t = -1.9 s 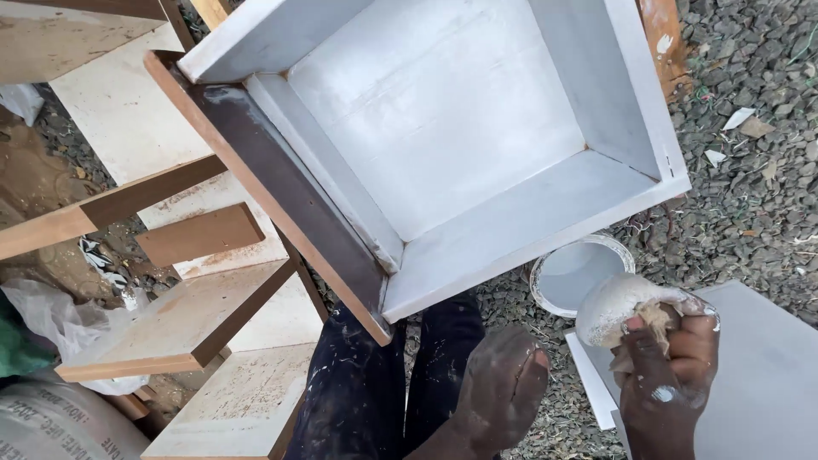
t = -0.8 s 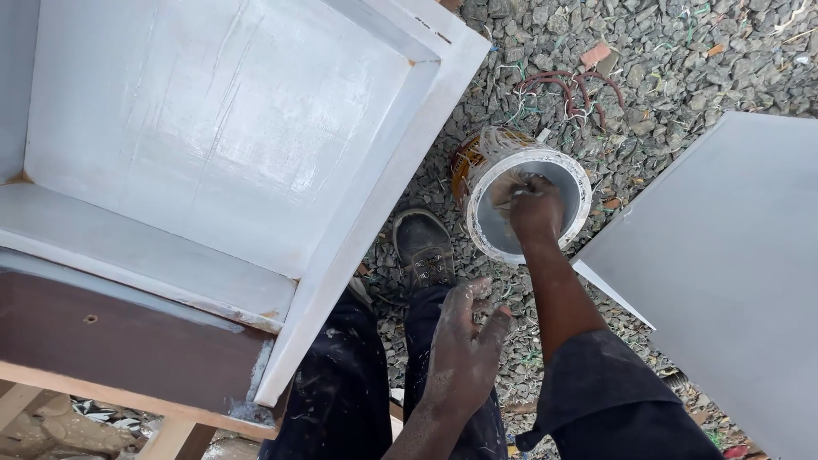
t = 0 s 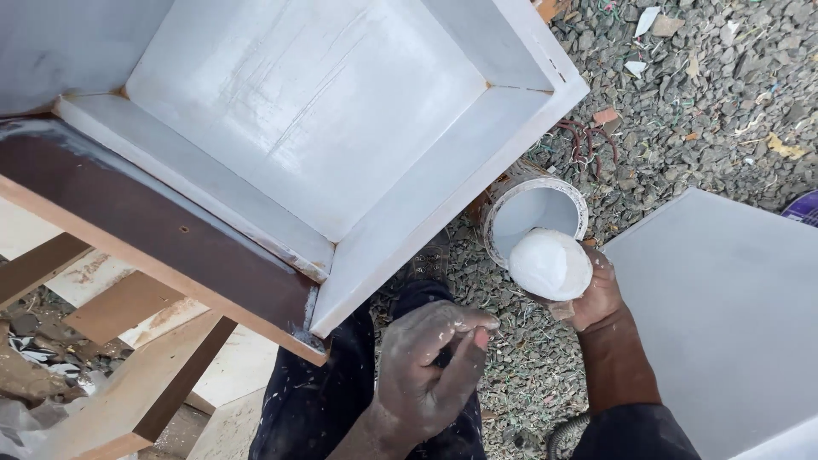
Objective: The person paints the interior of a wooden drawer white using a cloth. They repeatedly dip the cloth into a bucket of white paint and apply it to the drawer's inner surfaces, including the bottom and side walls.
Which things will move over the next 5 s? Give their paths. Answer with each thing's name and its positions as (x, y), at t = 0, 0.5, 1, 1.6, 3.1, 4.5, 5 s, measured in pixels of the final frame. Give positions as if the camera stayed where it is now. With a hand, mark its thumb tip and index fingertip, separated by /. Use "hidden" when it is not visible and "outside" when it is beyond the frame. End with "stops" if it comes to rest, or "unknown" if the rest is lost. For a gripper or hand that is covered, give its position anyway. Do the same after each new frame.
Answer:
white painted wooden drawer: (281, 141) (309, 99) (334, 35) (335, 34) (340, 18) (325, 47) (329, 22)
paint-soaked cloth pad: (550, 267) (331, 193) (243, 172) (188, 114) (281, 213) (232, 178) outside
left hand: (451, 319)/(459, 310) (189, 261)/(175, 226) (33, 151)/(79, 113) (49, 146)/(91, 116) (41, 133)/(81, 101) (21, 139)/(97, 131) outside
right hand: (599, 258)/(548, 240) (332, 177)/(325, 132) (264, 181)/(280, 181) (217, 123)/(224, 131) (270, 208)/(272, 217) (236, 146)/(228, 145) outside

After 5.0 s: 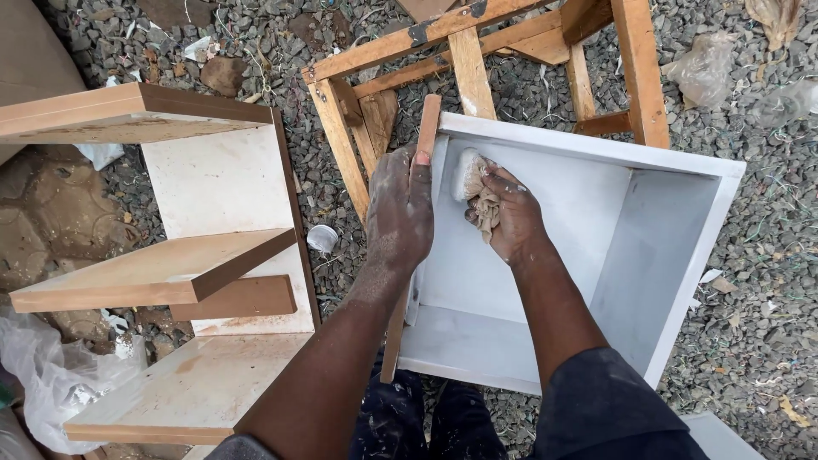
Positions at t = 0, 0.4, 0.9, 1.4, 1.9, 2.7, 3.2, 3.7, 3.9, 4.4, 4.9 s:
white painted wooden drawer: (556, 249) (560, 249) (556, 253) (558, 251) (563, 247) (530, 254) (524, 254) (538, 265) (532, 259) (525, 253) (540, 249)
paint-soaked cloth pad: (474, 187) (453, 160) (427, 294) (446, 319) (441, 320) (417, 356) (536, 392) (622, 421) (463, 386) (547, 406) (441, 359)
left hand: (419, 152)/(424, 151) (417, 144)/(422, 157) (421, 148)/(423, 158) (422, 152)/(423, 166) (428, 166)/(417, 173) (422, 216)/(415, 209) (394, 279)/(400, 268) (401, 284)/(394, 271) (404, 285)/(394, 274) (406, 294)/(403, 291) (393, 316)/(386, 344)
right hand: (478, 172)/(475, 164) (451, 159)/(449, 161) (446, 312)/(439, 316) (461, 307)/(447, 312) (439, 311)/(431, 312) (419, 354)/(420, 334) (493, 386)/(493, 387) (599, 408)/(609, 421) (447, 380)/(446, 378) (557, 395)/(558, 404) (447, 352)/(448, 331)

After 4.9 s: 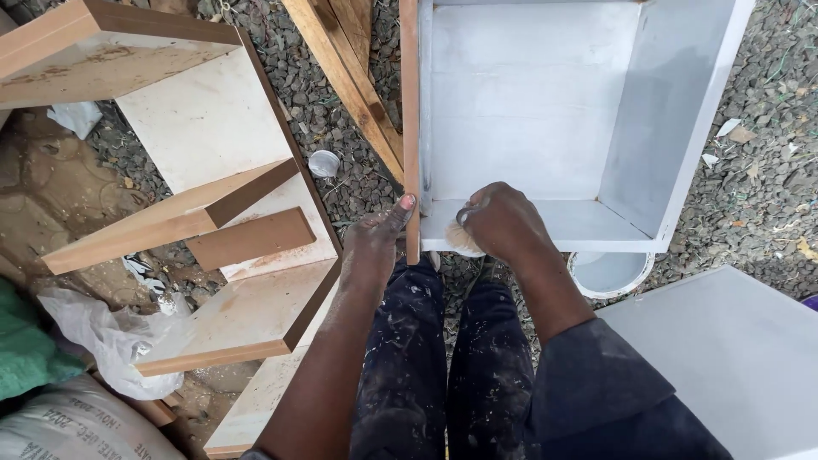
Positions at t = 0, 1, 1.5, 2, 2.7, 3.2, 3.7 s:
white painted wooden drawer: (550, 115) (536, 146) stops
paint-soaked cloth pad: (463, 236) (488, 294) (568, 328) (615, 292) (600, 250) (591, 262) (589, 273)
left hand: (409, 206)/(407, 237) (410, 219)/(384, 262) (552, 319)/(532, 341) (622, 329)/(599, 319) (612, 315)/(599, 310) (606, 312)/(595, 310) (607, 310)/(598, 309)
right hand: (468, 226)/(466, 210) (525, 293)/(503, 278) (597, 336)/(581, 302) (617, 284)/(636, 282) (596, 255)/(595, 247) (603, 268)/(601, 263) (600, 265)/(595, 269)

